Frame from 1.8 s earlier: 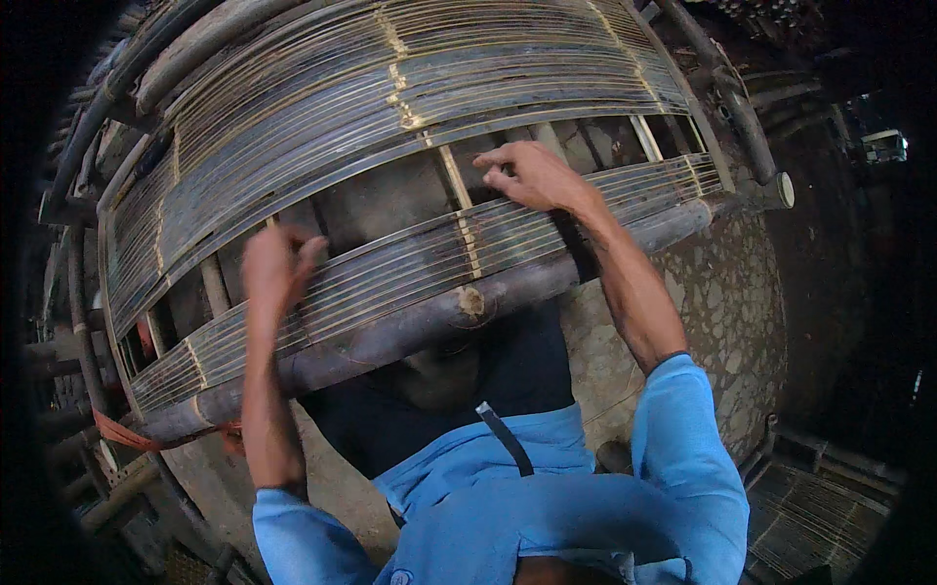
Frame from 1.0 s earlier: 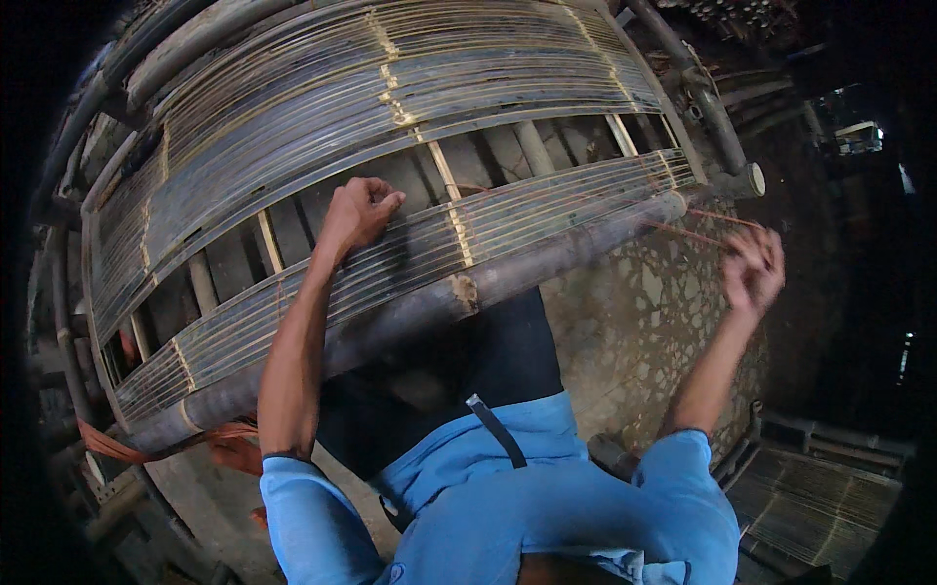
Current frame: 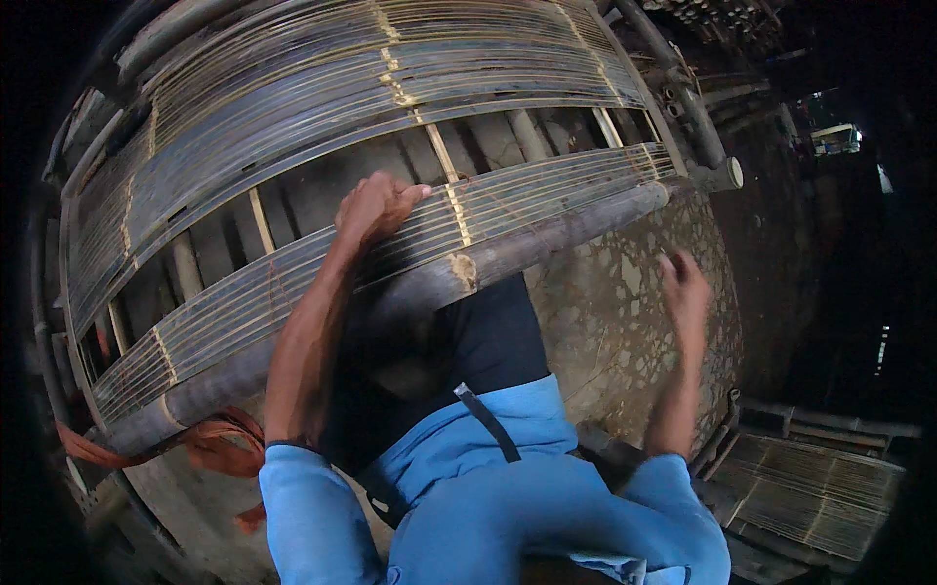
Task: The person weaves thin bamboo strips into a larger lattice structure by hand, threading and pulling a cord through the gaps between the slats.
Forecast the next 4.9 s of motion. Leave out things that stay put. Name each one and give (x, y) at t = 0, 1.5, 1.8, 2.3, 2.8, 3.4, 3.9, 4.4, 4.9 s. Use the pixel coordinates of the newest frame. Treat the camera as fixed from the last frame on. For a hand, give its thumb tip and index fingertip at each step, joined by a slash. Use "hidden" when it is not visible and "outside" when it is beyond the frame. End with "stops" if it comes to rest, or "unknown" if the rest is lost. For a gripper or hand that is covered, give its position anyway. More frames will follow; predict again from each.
thin orange cord: (564, 249) (639, 232) (625, 216) (585, 220) (498, 230) hidden hidden hidden hidden
thin orange cord: (272, 292) (272, 292) (272, 292) (277, 277) (286, 259) (226, 291) (258, 326) (257, 337) (248, 380)
left hand: (427, 191)/(406, 210) (291, 301)/(269, 314) (249, 352)/(257, 358) (167, 261)/(173, 240) (249, 228)/(248, 209) (161, 423)/(165, 448) (208, 418)/(197, 431) (233, 404)/(242, 407) (192, 484)/(233, 489)
right hand: (662, 270)/(670, 260) (757, 313)/(747, 309) (721, 314)/(729, 312) (354, 190)/(354, 173) (294, 212)/(296, 212) (310, 182)/(317, 180) (318, 205)/(328, 197) (316, 231)/(347, 228) (291, 271)/(273, 250)

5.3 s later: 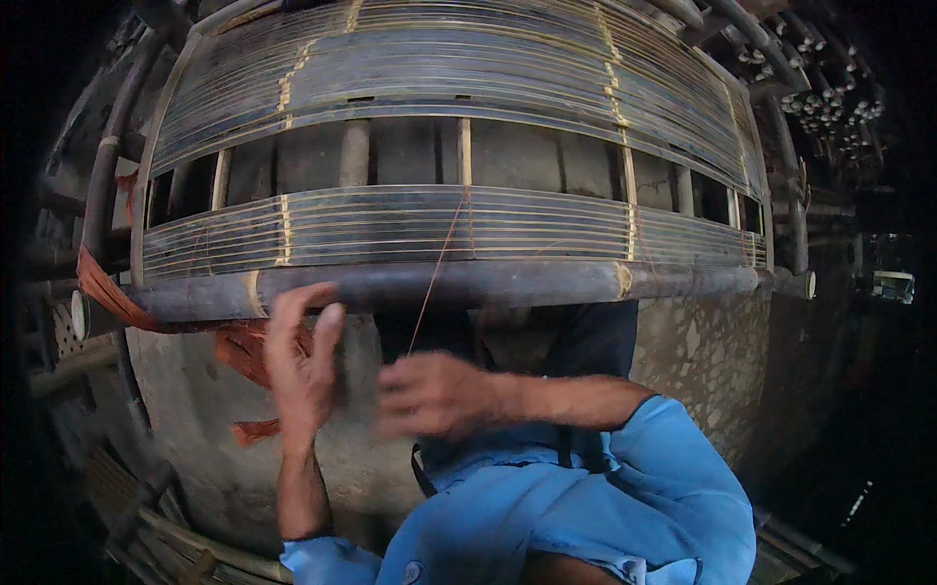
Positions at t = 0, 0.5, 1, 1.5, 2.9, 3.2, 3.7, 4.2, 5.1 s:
thin orange cord: (433, 281) (400, 312) (376, 332) (405, 325) hidden hidden hidden hidden (289, 311)
thin orange cord: (202, 246) (202, 246) (202, 246) (202, 246) (234, 207) (226, 210) (213, 329) (219, 259) (185, 276)
left hand: (337, 306)/(340, 291) (380, 384)/(373, 401) (373, 418)/(386, 441) (212, 326)/(184, 331) (207, 194)/(204, 175) (201, 228)/(192, 176) (182, 512)/(194, 527) (188, 379)/(173, 377) (113, 329)/(130, 344)
right hand: (408, 429)/(382, 420) (443, 248)/(440, 213) (440, 265)/(480, 261) (427, 411)/(422, 396) (247, 180)/(253, 180) (217, 195)/(221, 203) (243, 199)/(259, 196) (251, 201)/(273, 203) (314, 165)/(314, 150)

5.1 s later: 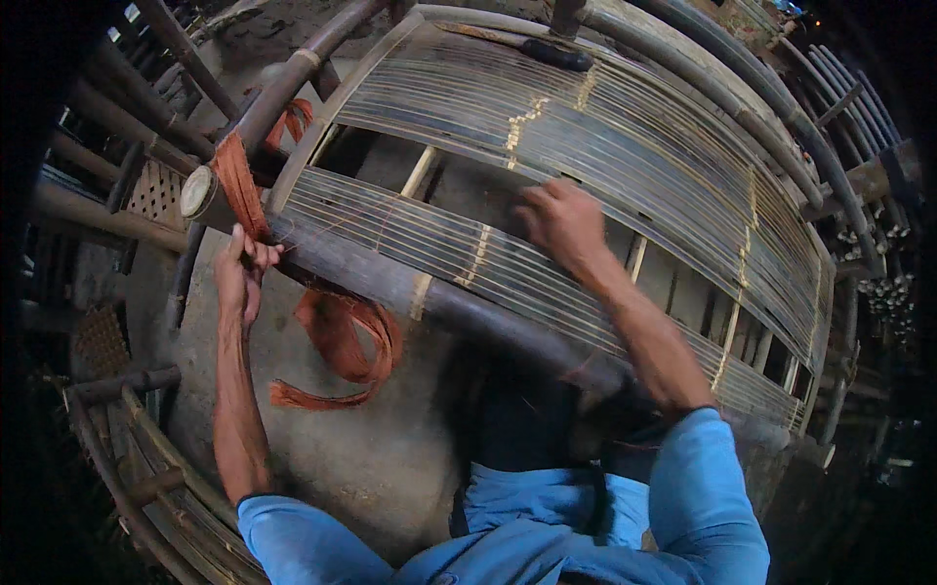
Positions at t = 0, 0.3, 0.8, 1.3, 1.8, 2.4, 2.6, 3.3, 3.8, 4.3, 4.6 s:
thin orange cord: (329, 227) (307, 226) (294, 228) (319, 233) (389, 204) (418, 182) (428, 185) (322, 276) (367, 245) (328, 229) hidden
thin dark bamboo strip: (695, 263) (698, 272) (698, 269) (675, 303) (681, 316) stops
left hand: (233, 225)/(244, 250) (203, 262)/(212, 284) (171, 284)/(182, 308) (177, 229)/(189, 216) (387, 162)/(389, 154) (392, 164)/(405, 139) (418, 196)/(423, 145) (219, 463)/(216, 475) (335, 284)/(337, 288) (221, 215)/(232, 249) (279, 294)/(258, 300)
right hand: (520, 211)/(524, 197) (600, 206)/(595, 191) (591, 210)/(577, 186) (562, 244)/(557, 232) (479, 195)/(479, 178) (456, 162)/(446, 171) (437, 182)/(431, 187) (458, 199)/(469, 210) (463, 203)/(478, 213) (462, 208)/(476, 216) (569, 230)/(572, 220)

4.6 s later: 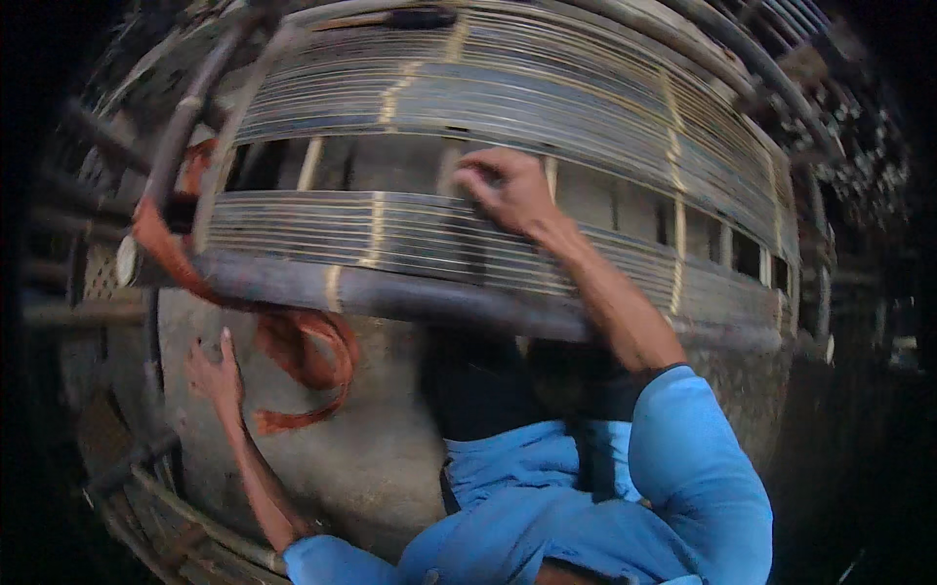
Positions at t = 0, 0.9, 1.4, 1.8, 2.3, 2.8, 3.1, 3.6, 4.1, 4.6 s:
thin orange cord: hidden (546, 242) (537, 232) (564, 224) (424, 273) (507, 282) (537, 275) (509, 343) (576, 266) (576, 266)
left hand: (225, 323)/(210, 334) (281, 190)/(300, 158) (517, 185)/(516, 164) (541, 216)/(536, 166) (256, 421)/(240, 418) (467, 340)/(467, 351) (394, 327)/(427, 370) (486, 422)/(467, 447) (393, 342)/(375, 321) (682, 352)/(690, 310)
right hand: (469, 179)/(473, 169) (572, 205)/(567, 194) (553, 196)/(547, 197) (594, 191)/(581, 193) (585, 222)/(586, 229) (587, 225)/(595, 241) (585, 225)/(592, 239) (496, 328)/(522, 311) (648, 293)/(664, 280) (686, 314)/(685, 309)

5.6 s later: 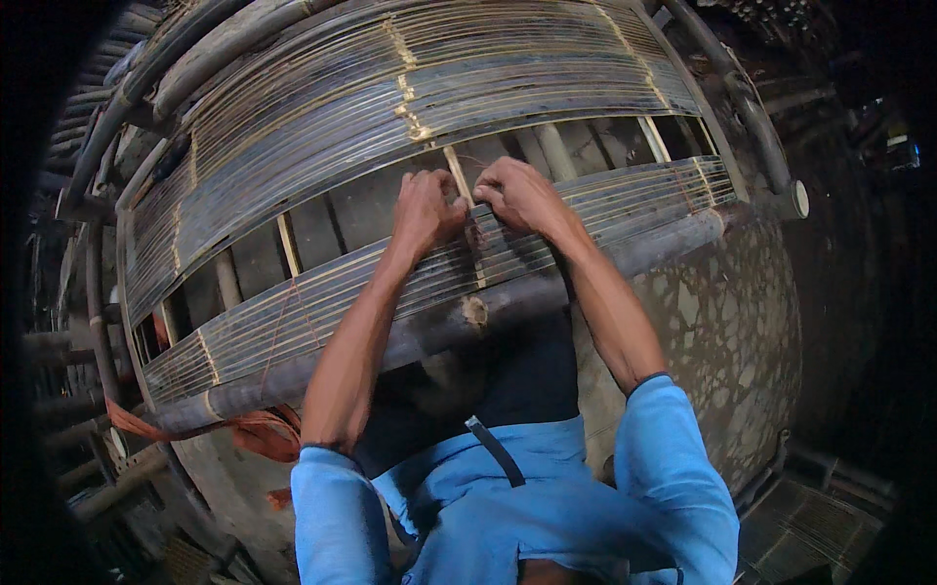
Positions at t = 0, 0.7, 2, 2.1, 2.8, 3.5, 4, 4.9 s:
thin orange cord: (471, 164) (469, 225) (355, 415) (354, 414) hidden hidden hidden hidden
thin orange cord: (682, 187) (682, 187) (682, 187) (682, 187) (682, 187) (694, 160) (636, 179) (737, 275)
left hand: (460, 201)/(455, 187) (447, 246)/(445, 234) unknown
right hand: (483, 195)/(483, 195) (483, 232)/(476, 232) (432, 319)/(460, 307) (438, 320)/(471, 319) (689, 213)/(706, 207) (703, 165)/(693, 161) (639, 141)/(629, 139) (685, 276)/(689, 268)

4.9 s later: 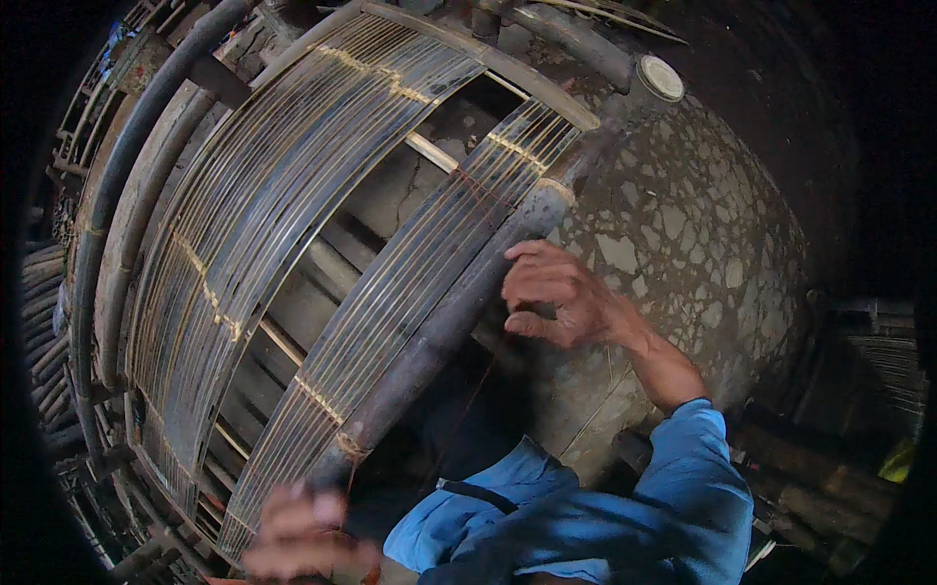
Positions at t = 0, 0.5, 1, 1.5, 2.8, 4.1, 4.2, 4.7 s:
thin orange cord: (480, 383) (533, 281) (475, 185) (483, 187) (418, 174) (474, 217) (476, 373) (507, 393)
thin dark bamboo strip: (234, 369) (234, 369) (236, 359) (246, 356) (264, 395) stops
left hand: outside/(331, 581) (279, 554)/(270, 542) (249, 360)/(242, 354) (245, 357)/(239, 375) (409, 214)/(425, 213) (464, 318)/(452, 309) (441, 450)/(422, 440) (483, 551)/(510, 518)
right hand: (507, 329)/(519, 308) (519, 380)/(564, 360) (488, 207)/(491, 200) (492, 202)/(504, 182) (437, 166)/(434, 160) (505, 277)/(514, 272) (518, 323)/(528, 316) (612, 229)/(516, 133)

